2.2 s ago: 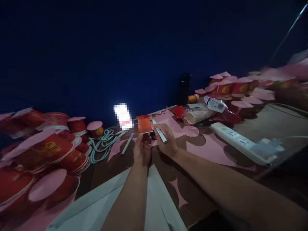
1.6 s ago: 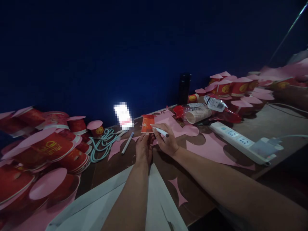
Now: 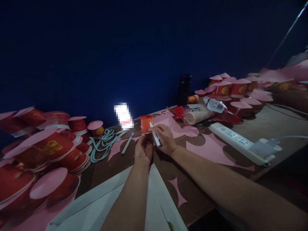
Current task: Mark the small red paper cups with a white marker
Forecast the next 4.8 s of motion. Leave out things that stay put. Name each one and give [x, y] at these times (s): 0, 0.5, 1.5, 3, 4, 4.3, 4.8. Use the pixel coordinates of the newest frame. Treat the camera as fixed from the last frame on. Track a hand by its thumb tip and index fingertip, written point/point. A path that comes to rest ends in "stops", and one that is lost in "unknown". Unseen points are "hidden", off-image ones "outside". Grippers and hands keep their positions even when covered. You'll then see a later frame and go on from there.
small red paper cup with pink top: [147, 124] [145, 127] [145, 131] stops
white marker: [155, 135] [154, 139] [158, 133] stops
left hand: [145, 134]/[145, 132] [139, 131]/[146, 131] [146, 134]/[146, 132] stops

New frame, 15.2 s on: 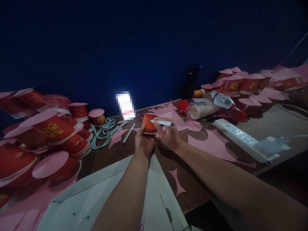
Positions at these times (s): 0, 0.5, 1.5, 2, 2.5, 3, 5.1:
small red paper cup with pink top: [150, 124] [149, 123] [148, 124] [148, 122] [149, 119] [148, 118] [150, 113]
white marker: [163, 123] [163, 122] [161, 124] [161, 124] [164, 123] [166, 120] [161, 115]
left hand: [145, 124]/[146, 120] [144, 125]/[145, 120] [141, 123]/[145, 119] [141, 122]/[146, 119] [140, 120]/[149, 117] [150, 121]/[149, 119] [154, 115]/[155, 115]
right hand: [156, 123]/[154, 120] [156, 123]/[153, 120] [157, 121]/[155, 121] [154, 125]/[154, 122] [156, 124]/[158, 122] [161, 118]/[160, 111] [157, 115]/[155, 108]

